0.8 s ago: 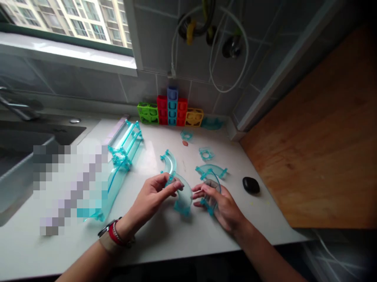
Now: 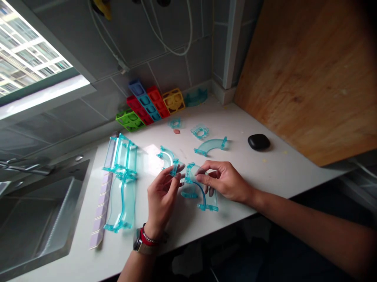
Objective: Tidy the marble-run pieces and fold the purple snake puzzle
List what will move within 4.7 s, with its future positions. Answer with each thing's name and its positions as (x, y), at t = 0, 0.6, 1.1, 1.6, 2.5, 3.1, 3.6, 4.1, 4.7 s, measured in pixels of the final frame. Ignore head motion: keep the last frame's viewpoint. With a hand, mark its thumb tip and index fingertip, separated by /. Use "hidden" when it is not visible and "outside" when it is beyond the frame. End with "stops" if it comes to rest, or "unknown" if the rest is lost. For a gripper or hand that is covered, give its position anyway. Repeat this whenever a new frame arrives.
teal curved track half: (203, 193) (200, 186) (198, 191) (198, 193) (203, 197) (198, 188) (187, 163) (180, 163) (182, 168)
teal curved track half: (180, 175) (188, 176) (191, 191) (190, 193) (195, 198) (190, 186) (185, 158) (177, 159) (179, 165)
left hand: (180, 177)/(179, 169) (189, 186)/(188, 182) (191, 188)/(188, 188) (190, 191)/(189, 188) (195, 201)/(195, 195) (174, 184)/(187, 170) (182, 177)/(170, 166) (181, 179)/(168, 170) (177, 177)/(168, 170)
right hand: (196, 179)/(197, 177) (197, 174)/(196, 168) (194, 191)/(193, 168) (194, 193)/(193, 170) (199, 203)/(197, 178) (202, 179)/(203, 162) (204, 176)/(211, 158) (204, 171)/(209, 153) (201, 167)/(203, 153)

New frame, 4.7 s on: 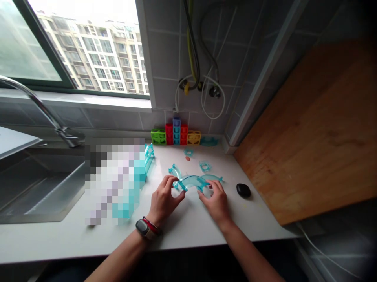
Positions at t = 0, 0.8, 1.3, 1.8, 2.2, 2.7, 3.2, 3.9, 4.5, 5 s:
teal curved track half: (193, 183) (202, 188) (203, 194) (179, 150) (161, 148) (162, 147) (158, 149) stops
teal curved track half: (192, 180) (200, 185) (201, 192) (178, 150) (160, 148) (162, 146) (158, 148) stops
teal square ring connector: (206, 166) (206, 166) (206, 166) (206, 166) (206, 166) (206, 166) (206, 166) (206, 166) (206, 166) (201, 155)
left hand: (182, 191)/(179, 182) (187, 200)/(186, 190) (190, 212)/(189, 202) (197, 221)/(192, 202) (186, 201)/(187, 195) (184, 205)/(183, 200) (188, 205)/(188, 199) (178, 194)/(181, 189) (176, 191)/(180, 189) (176, 191)/(181, 189)
right hand: (200, 191)/(205, 182) (209, 186)/(213, 182) (213, 177)/(217, 173) (187, 143)/(191, 142) (173, 145)/(177, 144) (168, 149)/(172, 147) (182, 147)/(184, 143) (207, 169)/(200, 165) (205, 159)/(205, 156) (200, 161)/(198, 154)

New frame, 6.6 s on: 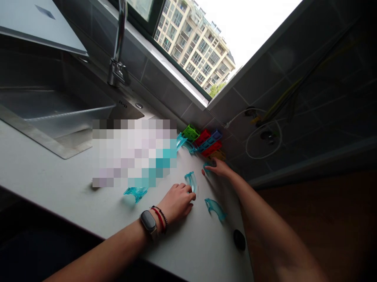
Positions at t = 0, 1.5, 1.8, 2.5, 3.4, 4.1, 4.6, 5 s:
teal curved track half: (191, 181) (191, 181) (191, 181) (190, 191) (204, 193) (205, 196) (211, 197) (210, 197)
teal curved track half: (216, 208) (216, 208) (216, 208) (213, 212) (221, 204) (211, 203) stops
left hand: (192, 207)/(195, 203) (192, 209)/(194, 207) (192, 209)/(195, 207) (186, 204)/(193, 192) (203, 212)/(198, 193) (201, 214)/(196, 198) stops
right hand: (209, 166)/(210, 162) (227, 175)/(228, 172) unknown

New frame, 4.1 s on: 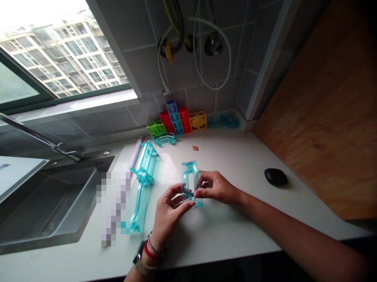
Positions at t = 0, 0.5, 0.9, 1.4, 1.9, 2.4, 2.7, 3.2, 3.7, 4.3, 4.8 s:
teal curved track half: (187, 182) (190, 179) (189, 180) (190, 180) (193, 180) (192, 181) (191, 180) (194, 177) (186, 184) (189, 165) (194, 171)
teal curved track half: (195, 183) (197, 179) (196, 180) (198, 181) (199, 186) (198, 186) (195, 187) (197, 184) (188, 192) (194, 161) (201, 163)
left hand: (193, 201)/(186, 187) (195, 203)/(186, 185) (194, 203)/(184, 185) (194, 204)/(186, 186) (187, 201)/(183, 182) (184, 199)/(182, 181) (171, 190)/(177, 180) (174, 190)/(180, 181) (164, 185)/(175, 182) (177, 190)/(186, 189) (188, 198)/(194, 193)
right hand: (194, 195)/(198, 191) (196, 188)/(197, 187) (196, 190)/(195, 188) (204, 175)/(203, 174) (209, 157)/(200, 170) (208, 158)/(201, 171) (208, 160)/(202, 177) (211, 158)/(202, 176) (205, 184)/(197, 190) (202, 177)/(197, 172) (207, 179)/(205, 178)

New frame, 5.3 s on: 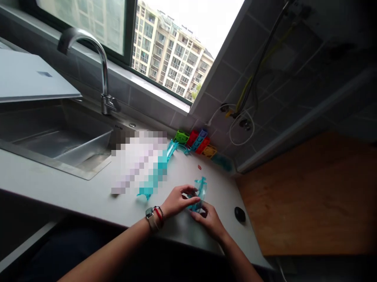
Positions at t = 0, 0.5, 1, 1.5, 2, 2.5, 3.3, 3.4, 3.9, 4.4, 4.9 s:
teal curved track half: (198, 196) (196, 190) (197, 192) (211, 184) (224, 177) (225, 178) (228, 180) stops
teal curved track half: (201, 194) (229, 181) (232, 183) (234, 185) stops
teal straight track piece: hidden hidden hidden hidden hidden hidden (183, 155) (183, 155) (198, 152) (223, 183) (224, 182)
teal straight track piece: hidden hidden hidden hidden hidden hidden (180, 151) (180, 151) (198, 154) (216, 181) (211, 182)
teal straight track piece: (170, 150) (170, 150) (170, 150) (170, 150) (170, 150) (170, 150) (170, 150) (170, 150) (194, 148) (210, 178) (207, 180)
left hand: (199, 199)/(198, 193) (198, 200)/(197, 193) (197, 199)/(200, 190) (193, 193)/(195, 186) (190, 191)/(192, 191) (190, 191)/(190, 190) (183, 155)/(180, 144) (178, 151)/(174, 143) (196, 153)/(191, 143) (215, 182)/(209, 174) (214, 187)/(208, 176)
right hand: (190, 213)/(189, 203) (224, 191)/(225, 189) (224, 186)/(224, 180) (213, 194)/(214, 193) (220, 184)/(222, 180) (220, 178)/(220, 173) (207, 188)/(204, 189) (207, 188)/(204, 189) (209, 185)/(206, 183) (214, 185)/(209, 182) (210, 189)/(209, 182)

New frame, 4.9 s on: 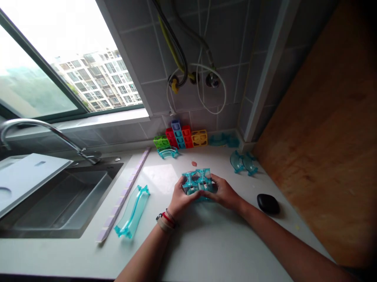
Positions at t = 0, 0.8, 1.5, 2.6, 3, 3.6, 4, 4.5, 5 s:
teal straight track piece: (204, 183) (217, 166) (202, 172) stops
teal straight track piece: (198, 185) (190, 181) (198, 184) (203, 187) (203, 187) (212, 168) (213, 169) (217, 167) (213, 169)
teal straight track piece: (193, 184) (182, 181) (189, 187) (185, 185) (182, 184) (183, 185) (183, 185) (185, 186) (192, 190)
left hand: (202, 191)/(195, 177) (187, 176)/(189, 172) (199, 182)/(195, 173) (181, 172)/(190, 174) (173, 172)/(186, 172) (177, 172)/(187, 173) (178, 173)/(187, 174) (179, 172)/(189, 174) (193, 179)/(197, 178)
right hand: (200, 195)/(201, 183) (220, 173)/(219, 159) (200, 200)/(206, 190) (213, 175)/(213, 179) (199, 209)/(195, 193) (210, 187)/(208, 174) (216, 181)/(212, 168) (214, 179)/(214, 166) (199, 200)/(210, 202)

